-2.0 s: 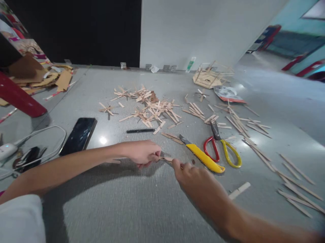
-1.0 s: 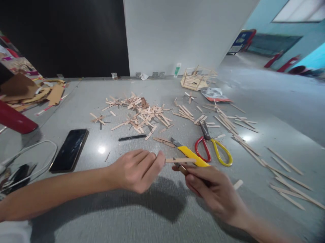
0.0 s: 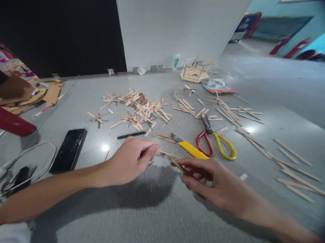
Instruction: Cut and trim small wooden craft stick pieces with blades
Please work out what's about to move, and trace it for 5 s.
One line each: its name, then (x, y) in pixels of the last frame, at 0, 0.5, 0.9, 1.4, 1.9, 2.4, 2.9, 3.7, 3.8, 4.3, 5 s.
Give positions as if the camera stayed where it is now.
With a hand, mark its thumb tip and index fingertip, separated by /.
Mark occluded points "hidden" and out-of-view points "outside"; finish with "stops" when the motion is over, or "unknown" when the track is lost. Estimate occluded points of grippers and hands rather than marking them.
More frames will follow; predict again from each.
notched wooden craft stick: (165, 154) (166, 155) (165, 157) (164, 157) (167, 157) (162, 145) (152, 134) (182, 173) (180, 175) stops
slim metal box cutter: (186, 172) (177, 162) (175, 163) (174, 163) (167, 197) (174, 171) (173, 162) (222, 159) (219, 163) (214, 159) (212, 159)
left hand: (158, 146)/(146, 163) (160, 153)/(149, 165) (159, 153)/(147, 166) (160, 154)/(151, 168) (162, 160)/(156, 168) (157, 150)/(149, 159) (150, 138)/(142, 148) (178, 172)/(179, 182) (181, 179)/(177, 184) (173, 178)/(180, 187) (170, 176)/(172, 193)
right hand: (181, 174)/(170, 166) (182, 165)/(176, 170) (190, 168)/(179, 166) (177, 164)/(178, 176) (169, 173)/(171, 189) (169, 172)/(173, 176) (169, 169)/(180, 183) (195, 166)/(194, 174) (190, 168)/(192, 177) (192, 168)/(191, 175) (191, 168)/(190, 173)

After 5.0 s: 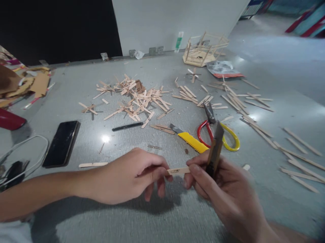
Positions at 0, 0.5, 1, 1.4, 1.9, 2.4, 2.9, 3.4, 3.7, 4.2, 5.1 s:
notched wooden craft stick: (177, 171) (154, 156) (153, 155) (153, 144) (153, 144) (152, 144) (151, 145) (154, 147) stops
slim metal box cutter: (215, 152) (196, 156) (182, 159) (173, 161) (180, 161) (177, 160) (177, 154) (175, 167) (173, 165) (172, 165) (158, 150)
left hand: (166, 172)/(168, 190) (144, 155)/(140, 164) (147, 155)/(140, 165) (152, 148)/(145, 153) (153, 149)/(145, 156) (151, 150)/(144, 155) (153, 151)/(143, 155) (153, 151)/(144, 157) (154, 151)/(145, 156) (153, 149)/(148, 150) (152, 149)/(145, 152)
right hand: (190, 163)/(188, 167) (184, 165)/(160, 152) (185, 168)/(160, 150) (175, 163)/(166, 149) (179, 159)/(165, 149) (176, 160)/(164, 150) (175, 159)/(165, 144) (172, 164)/(162, 151) (170, 164)/(161, 151) (168, 163)/(159, 150) (179, 169)/(160, 152)

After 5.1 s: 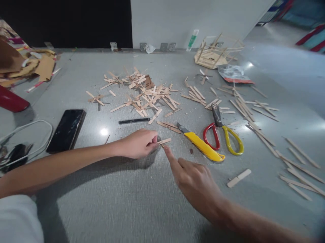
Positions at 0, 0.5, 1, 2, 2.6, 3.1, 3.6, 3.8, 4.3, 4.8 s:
slim metal box cutter: (164, 146) (164, 142) (170, 148) (184, 160) (184, 160) (181, 163) (176, 160) (175, 159) (167, 150) (163, 143)
right hand: (183, 167)/(166, 149) (169, 142)/(168, 151) unknown

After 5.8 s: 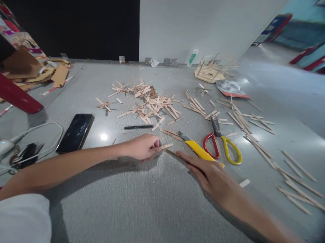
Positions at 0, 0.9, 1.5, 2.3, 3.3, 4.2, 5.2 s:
slim metal box cutter: (183, 161) (217, 137) stops
yellow utility knife: (200, 151) (199, 147) (184, 169) (184, 169) (183, 169) (171, 149) (172, 167)
left hand: (162, 151)/(155, 152) (163, 151)/(156, 156) (162, 149)/(156, 152) (163, 149)/(168, 145) (162, 149)/(167, 150) stops
right hand: (189, 165)/(176, 153) (201, 155)/(194, 145) (184, 172)/(176, 155) (184, 171)/(176, 155) (184, 172)/(175, 155) (183, 159)/(171, 161) (179, 177)/(164, 161)

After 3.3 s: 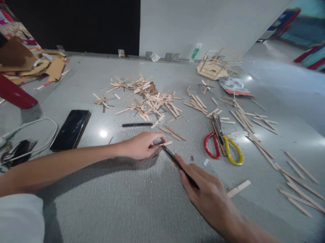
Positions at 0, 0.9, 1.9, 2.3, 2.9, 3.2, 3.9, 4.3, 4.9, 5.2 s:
notched wooden craft stick: (162, 144) (159, 143) (162, 145) (162, 145) (161, 143) (163, 149) (161, 151) (161, 161) (194, 160) (199, 166)
yellow utility knife: (182, 169) (170, 148) (170, 167) (174, 163) (176, 164) (182, 164) (186, 166) (186, 168) (193, 153) (192, 153)
left hand: (161, 148)/(166, 148) (161, 149)/(164, 150) (162, 151)/(164, 148) (162, 150)/(164, 149) (161, 148)/(155, 153) (160, 150)/(152, 153) (160, 153)/(151, 152) (156, 156)/(150, 159) (184, 155)/(186, 166) (188, 162)/(185, 171)
right hand: (183, 172)/(175, 154) (183, 159)/(170, 160) (178, 178)/(162, 160) (183, 176)/(166, 157) (190, 170)/(171, 145) (197, 170)/(168, 152) (197, 170)/(173, 154) (193, 172)/(173, 155) (193, 157)/(189, 138) (192, 157)/(188, 138)

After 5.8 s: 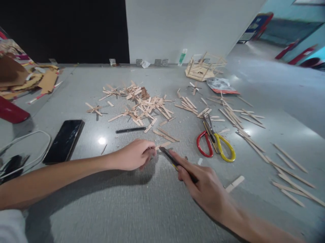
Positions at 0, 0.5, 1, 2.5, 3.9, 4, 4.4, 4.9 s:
notched wooden craft stick: (161, 146) (162, 145) (163, 145) (157, 149) (158, 156) stops
yellow utility knife: (178, 165) (178, 165) (178, 166) (165, 151) (177, 165) stops
left hand: (155, 151)/(151, 160) (159, 152)/(152, 159) (160, 150)/(151, 159) (157, 154)/(150, 160) (153, 154)/(144, 161) stops
right hand: (182, 166)/(170, 150) (180, 168)/(168, 151) (180, 168)/(169, 152) (174, 161)/(164, 160) (186, 164)/(178, 163) stops

